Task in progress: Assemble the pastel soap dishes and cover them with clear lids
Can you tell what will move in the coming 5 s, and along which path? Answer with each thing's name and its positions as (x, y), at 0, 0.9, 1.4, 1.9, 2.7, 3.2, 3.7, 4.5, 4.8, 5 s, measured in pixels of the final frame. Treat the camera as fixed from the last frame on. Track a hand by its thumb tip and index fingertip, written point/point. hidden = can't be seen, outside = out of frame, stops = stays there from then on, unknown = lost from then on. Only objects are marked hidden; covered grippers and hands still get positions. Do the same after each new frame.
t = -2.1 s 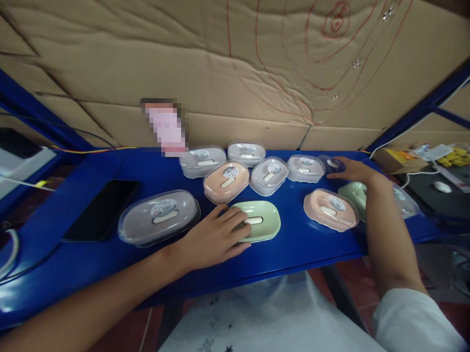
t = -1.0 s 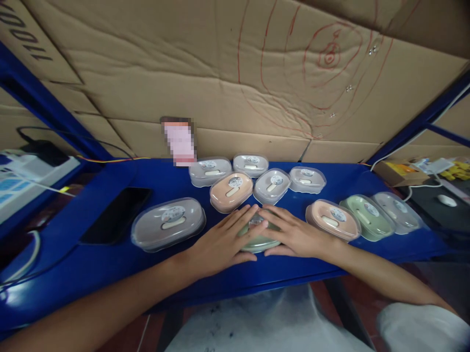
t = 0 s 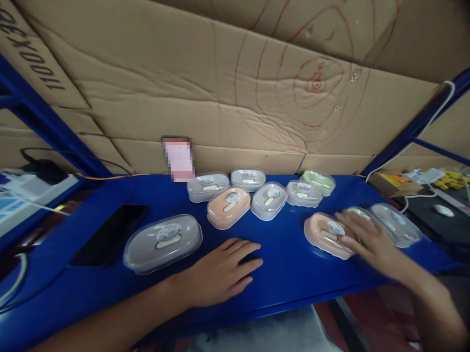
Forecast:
green soap dish tray: (358, 217) (312, 226) (290, 223) (290, 223) (290, 223) (290, 223) (290, 223) (295, 233) (293, 230) (296, 232)
pink soap dish tray: (329, 235) (262, 253) (258, 253) (262, 250) (255, 186) (248, 191) (245, 185) stops
pink soap dish tray: (228, 207) (228, 207) (228, 207) (228, 207) (228, 207) (234, 212) (238, 216) (248, 228) (248, 225) (249, 230)
grey soap dish tray: (395, 224) (395, 224) (395, 224) (366, 226) (287, 174) (294, 177) stops
clear lid with sticker: (333, 230) (261, 249) (257, 251) (258, 247) (211, 214) (184, 196) (170, 202) stops
clear lid with sticker: (360, 213) (312, 219) (291, 218) (291, 218) (291, 218) (291, 218) (291, 218) (294, 219) (288, 216) (289, 215)
left hand: (251, 278)/(265, 264) (253, 277)/(263, 254) (244, 277)/(261, 253) (243, 275)/(260, 248) (247, 186)/(241, 173) (236, 220)/(231, 204) (223, 210)/(231, 192) (249, 239)/(248, 229) (250, 241)/(256, 229) (250, 238)/(257, 229)
right hand: (348, 234)/(338, 215) (315, 244)/(306, 222) (298, 215)/(289, 203) (356, 210)/(353, 195) (278, 174)/(270, 160) (267, 210)/(258, 194) (267, 187)/(260, 183) (291, 213)/(281, 212) (287, 246)/(285, 233) (290, 259)/(277, 241)

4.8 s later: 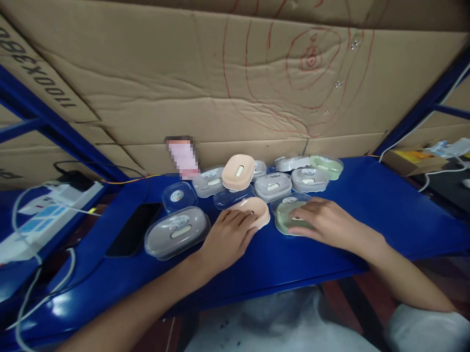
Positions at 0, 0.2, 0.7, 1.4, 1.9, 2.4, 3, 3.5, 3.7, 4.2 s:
green soap dish tray: (294, 216) (298, 218) (280, 210) (269, 203) (259, 175) (236, 197) stops
pink soap dish tray: (250, 213) (251, 218) (237, 220) (229, 223) (238, 224) stops
grey soap dish tray: (310, 179) (310, 179) (310, 179) (310, 179) (310, 179) (310, 179) (310, 179) (316, 183) (318, 186) (309, 183)
clear lid with sticker: (290, 203) (291, 202) hidden hidden (306, 239) stops
clear lid with sticker: (310, 174) (310, 174) (310, 174) (310, 174) (310, 174) (310, 174) (314, 177) (317, 179) (321, 169) hidden
left hand: (254, 228)/(260, 218) (254, 226)/(260, 218) (266, 256)/(276, 251) (261, 243)/(273, 235) (263, 249)/(275, 248) (264, 249)/(270, 248) (262, 250)/(269, 248) (261, 248)/(269, 248) (262, 249)/(268, 249) (264, 252)/(264, 254)
right hand: (289, 231)/(288, 220) (294, 243)/(280, 228) (296, 211)/(279, 205) (273, 215)/(266, 208) (288, 187)/(283, 184) (277, 198)/(270, 188) (279, 185)/(277, 185) (315, 190)/(307, 174) (318, 178)/(311, 170) (311, 187)/(310, 185)

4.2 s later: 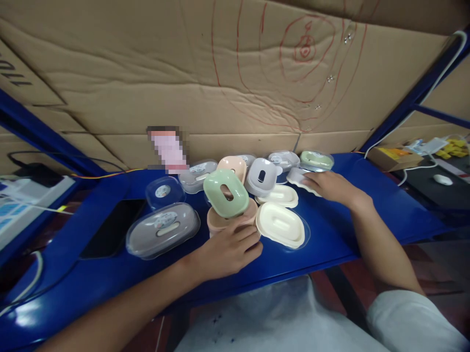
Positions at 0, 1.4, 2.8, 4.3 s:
green soap dish tray: (316, 161) (309, 162) hidden (327, 175)
grey soap dish tray: (284, 159) (284, 159) (277, 161) (314, 159)
grey soap dish tray: (301, 178) (326, 187) stops
clear lid with sticker: (317, 158) (323, 160) (332, 163) (332, 163)
cream soap dish base: (310, 189) (309, 220) stops
left hand: (256, 247)/(257, 248) (255, 250)/(256, 249) (255, 248)/(256, 248) (311, 257)/(322, 244)
right hand: (303, 181)/(302, 180) (313, 167)/(311, 164) (284, 168)/(284, 166) (229, 176)/(219, 161)

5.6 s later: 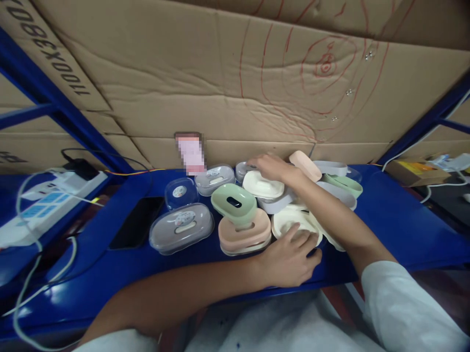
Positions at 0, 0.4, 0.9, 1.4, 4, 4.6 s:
grey soap dish tray: (214, 180) (214, 180) (214, 180) (214, 180) (224, 173) hidden
clear lid with sticker: (181, 221) (181, 221) (181, 221) (181, 221) (181, 221) (189, 197)
cream soap dish base: (264, 185) (259, 184) (251, 194) stops
right hand: (263, 166)/(248, 165) (260, 172)/(251, 165) (258, 178)/(248, 167) (265, 167)/(255, 166) (224, 171)/(221, 173) (202, 188)/(192, 191)

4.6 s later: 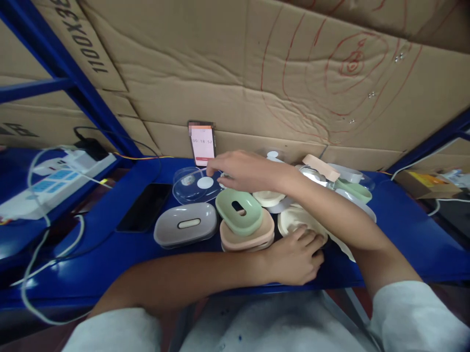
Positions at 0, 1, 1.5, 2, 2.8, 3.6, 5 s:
pink soap dish tray: (248, 233) (248, 233) (248, 233) (248, 233) (248, 233) (248, 233) (257, 241)
grey soap dish tray: (186, 224) (237, 168) hidden hidden (274, 177) stops
clear lid with sticker: (200, 187) (186, 200) (186, 200) (186, 200) (186, 200) (174, 220) (176, 224)
clear lid with sticker: (187, 180) (187, 180) (185, 178) (187, 185) (204, 191) stops
cream soap dish base: (298, 221) (299, 222) (288, 226) (291, 226) (296, 225) (305, 221) (305, 221)
cream soap dish base: (342, 245) (342, 245) (342, 245) (342, 245) (353, 237) (351, 229) (351, 229)
left hand: (321, 267)/(320, 253) (320, 268)/(319, 252) (317, 265)/(317, 256) (319, 262)/(319, 258) (319, 262)/(328, 247) (195, 244)/(196, 220) (249, 264)/(257, 262)
right hand: (215, 179)/(204, 182) (245, 162)/(238, 165) (195, 183)/(186, 188) (190, 200)/(177, 186) (327, 224)/(309, 208) (284, 211)/(271, 199) (283, 268)/(271, 252)

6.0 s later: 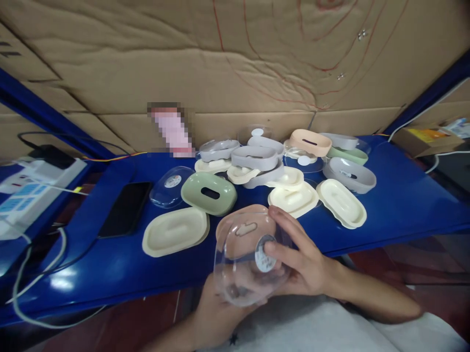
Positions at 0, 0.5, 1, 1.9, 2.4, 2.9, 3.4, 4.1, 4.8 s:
green soap dish tray: (209, 193) (209, 193) (209, 193) (209, 193) (211, 196) (236, 222) (234, 213) (213, 214) (250, 226)
pink soap dish tray: (245, 231) (245, 232) (239, 234) (349, 191) (389, 182) (395, 181) (404, 179) stops
clear lid with sticker: (251, 258) (246, 229) (239, 230) (360, 188) (393, 179) (398, 177) (406, 175) stops
cream soap dish base: (293, 199) (293, 199) (293, 199) (293, 199) (293, 199) (293, 199) (293, 199) (271, 213) (248, 251)
cream soap dish base: (342, 203) (342, 203) (342, 203) (342, 203) (342, 203) (342, 203) (329, 195) (332, 202) (332, 202)
left hand: (256, 283)/(269, 269) (238, 255)/(232, 229) (236, 258)/(229, 234) (242, 267)/(247, 247) (219, 221)/(224, 213) (255, 246)/(263, 234) (231, 235)/(237, 218) (214, 240)/(216, 232) (240, 252)/(238, 227)
right hand: (266, 293)/(274, 249) (268, 242)/(248, 231) (260, 250)/(241, 232) (353, 220)/(384, 198) (381, 198)/(407, 178) unknown

